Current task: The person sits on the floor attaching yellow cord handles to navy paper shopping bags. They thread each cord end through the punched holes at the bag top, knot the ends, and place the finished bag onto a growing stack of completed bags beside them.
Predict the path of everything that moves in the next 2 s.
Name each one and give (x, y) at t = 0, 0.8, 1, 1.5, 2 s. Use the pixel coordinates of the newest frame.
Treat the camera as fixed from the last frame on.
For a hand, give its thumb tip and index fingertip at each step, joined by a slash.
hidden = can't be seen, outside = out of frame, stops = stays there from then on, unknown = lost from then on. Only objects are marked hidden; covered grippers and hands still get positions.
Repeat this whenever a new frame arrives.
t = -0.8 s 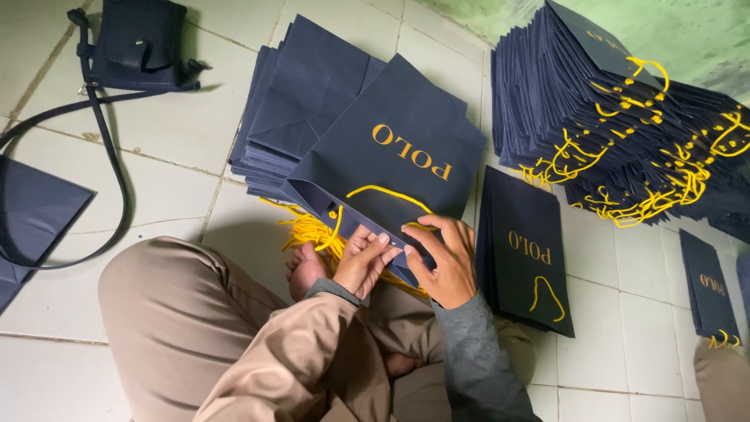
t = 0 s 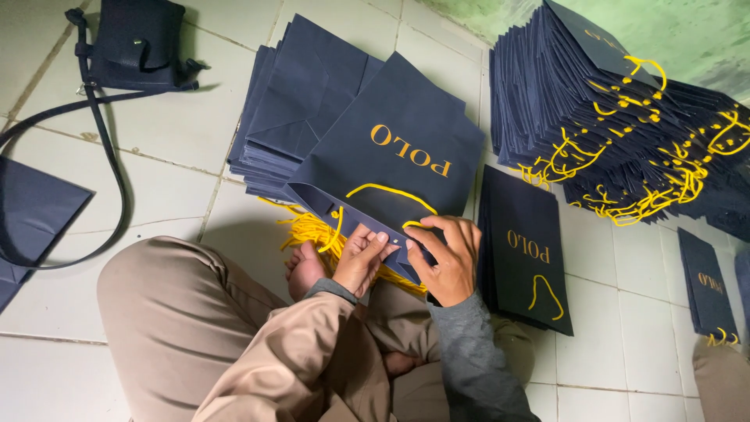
left hand: (385, 235)/(386, 216) (390, 241)/(388, 215) (392, 244)/(387, 217) (398, 245)/(386, 217) (405, 246)/(391, 214)
right hand: (410, 239)/(404, 230) (405, 237)/(406, 229) (405, 236)/(409, 229) (404, 236)/(408, 228) (415, 258)/(420, 257)

